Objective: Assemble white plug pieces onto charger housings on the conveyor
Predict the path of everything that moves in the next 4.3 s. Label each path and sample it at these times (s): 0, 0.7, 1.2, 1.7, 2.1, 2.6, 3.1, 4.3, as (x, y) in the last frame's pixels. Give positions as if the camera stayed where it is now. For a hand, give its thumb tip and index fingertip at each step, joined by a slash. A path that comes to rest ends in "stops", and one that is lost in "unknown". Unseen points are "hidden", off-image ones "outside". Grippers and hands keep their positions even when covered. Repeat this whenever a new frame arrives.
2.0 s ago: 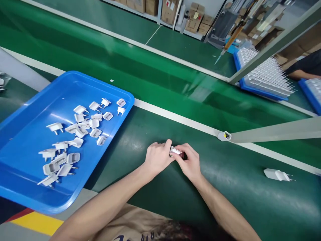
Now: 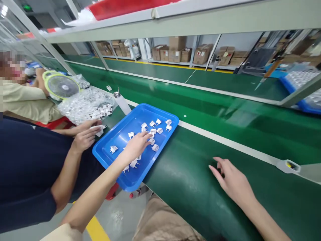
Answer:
white charger housing: (288, 166) (288, 166) (288, 166) (273, 165) (243, 165) (263, 166) (307, 164) (313, 171)
white two-pin plug piece: hidden hidden (217, 161) (213, 153) (210, 147) stops
left hand: (151, 141)/(153, 138) (212, 168)/(215, 163) (211, 166)/(219, 162) (208, 149)/(207, 149) (210, 148)/(208, 146) stops
right hand: (214, 166)/(214, 159) (220, 171)/(214, 160) (307, 158)/(317, 154) (268, 159)/(272, 155) (241, 160)/(244, 159) (254, 164)/(261, 163) (295, 157)/(298, 160) (312, 163)/outside

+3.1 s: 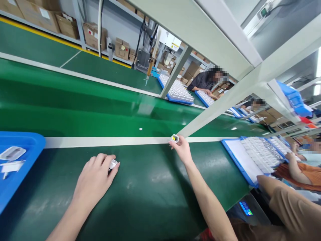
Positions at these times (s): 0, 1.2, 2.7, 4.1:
white charger housing: (175, 139) (177, 141) (144, 190) (138, 187)
white two-pin plug piece: (113, 164) (112, 165) (120, 163) (112, 163)
left hand: (117, 163)/(114, 159) (118, 162)/(114, 160) (116, 163)/(115, 161) (122, 179)/(125, 175)
right hand: (169, 140)/(171, 139) (176, 138)/(183, 145) (129, 193)/(142, 191) (133, 195)/(135, 180)

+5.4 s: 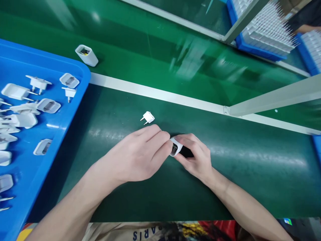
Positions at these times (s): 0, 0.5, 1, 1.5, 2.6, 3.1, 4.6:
white charger housing: (175, 147) (167, 146) (170, 145) stops
white two-pin plug piece: (147, 118) (147, 118) (147, 118) (149, 117) (173, 118) (174, 118) hidden
white charger housing: (87, 55) (87, 55) (115, 53) (141, 91) (163, 119) (160, 121) hidden
left hand: (162, 144)/(164, 149) (151, 124)/(150, 109) (132, 81)/(132, 67) (146, 96)/(145, 85) (174, 127)/(164, 117) (174, 126)/(166, 115) (28, 159)/(39, 151)
right hand: (172, 150)/(174, 142) (168, 149)/(170, 142) (186, 136)/(187, 128) (156, 124)/(147, 119) (168, 117)/(170, 119) (167, 118)/(168, 120) unknown

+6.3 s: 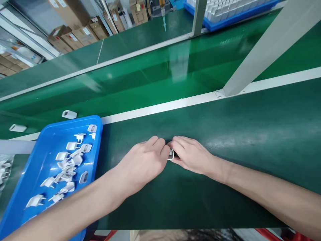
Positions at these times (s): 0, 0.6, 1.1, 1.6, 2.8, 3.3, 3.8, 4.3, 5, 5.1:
white charger housing: (171, 154) (169, 158) (170, 161) (170, 163) (169, 164) (168, 165) (170, 153) (168, 157) (167, 161) (167, 161)
white charger housing: (69, 114) (69, 114) (69, 114) (69, 114) (69, 114) (69, 114) (69, 114) (138, 107) (137, 175) (137, 175)
white charger housing: (18, 128) (18, 128) (18, 128) (18, 128) (18, 128) (18, 128) (18, 128) (18, 128) (83, 114) (108, 108)
left hand: (160, 151)/(160, 159) (167, 165)/(169, 149) (167, 165)/(170, 152) (167, 167)/(170, 153) (164, 162)/(168, 157) (163, 164)/(168, 161) (161, 151)/(156, 135) (145, 114)/(144, 106) unknown
right hand: (166, 153)/(172, 152) (166, 162)/(170, 156) (165, 166)/(172, 158) (167, 168)/(172, 159) (175, 155)/(179, 166) (173, 157)/(180, 169) (168, 155)/(173, 153) (166, 159)/(168, 154) (166, 157)/(164, 148) (166, 159)/(164, 150)

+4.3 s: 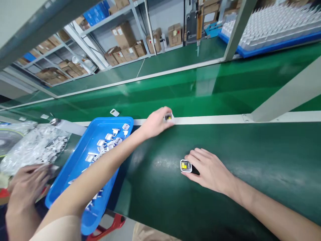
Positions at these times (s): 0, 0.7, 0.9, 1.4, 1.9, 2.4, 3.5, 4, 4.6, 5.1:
white charger housing: (169, 117) (160, 172) (160, 172) (160, 172) (160, 172) (160, 172) (160, 172) (160, 172) (160, 172) (172, 167)
white charger housing: (115, 112) (139, 113) (142, 113) (155, 162) (157, 161) (158, 160) (166, 161) (190, 164) (254, 172) (254, 172)
white two-pin plug piece: hidden hidden hidden hidden (149, 170) (169, 153) (166, 159) (193, 163) (269, 173) (269, 173)
white two-pin plug piece: hidden hidden hidden hidden hidden hidden hidden hidden (147, 186) (161, 165)
right hand: (184, 168)/(187, 163) (185, 166)/(184, 157) (185, 167)/(184, 159) (189, 168)/(186, 160) (155, 176)/(149, 164) (155, 162)/(155, 153) (154, 159)/(155, 164) unknown

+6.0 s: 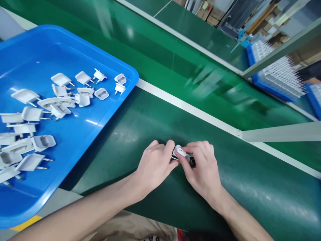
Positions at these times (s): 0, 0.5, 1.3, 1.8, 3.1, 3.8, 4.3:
white charger housing: (192, 162) (192, 162) (192, 162) (192, 162) (174, 175) (173, 179) (179, 181)
white charger housing: (176, 153) (176, 154) (186, 143) (267, 183) hidden hidden hidden
white two-pin plug piece: (181, 152) (182, 153) (194, 143) (278, 186) hidden hidden hidden
left hand: (174, 155)/(171, 155) (175, 155)/(171, 157) (178, 165)/(172, 148) (82, 163)/(87, 143) (169, 183)/(171, 160) (174, 191)/(177, 173) (174, 193)/(180, 175)
right hand: (180, 152)/(183, 153) (180, 153)/(182, 152) (193, 144)/(197, 147) (196, 169)/(202, 151) (173, 179)/(174, 172) (183, 186)/(183, 182) (197, 197)/(183, 190)

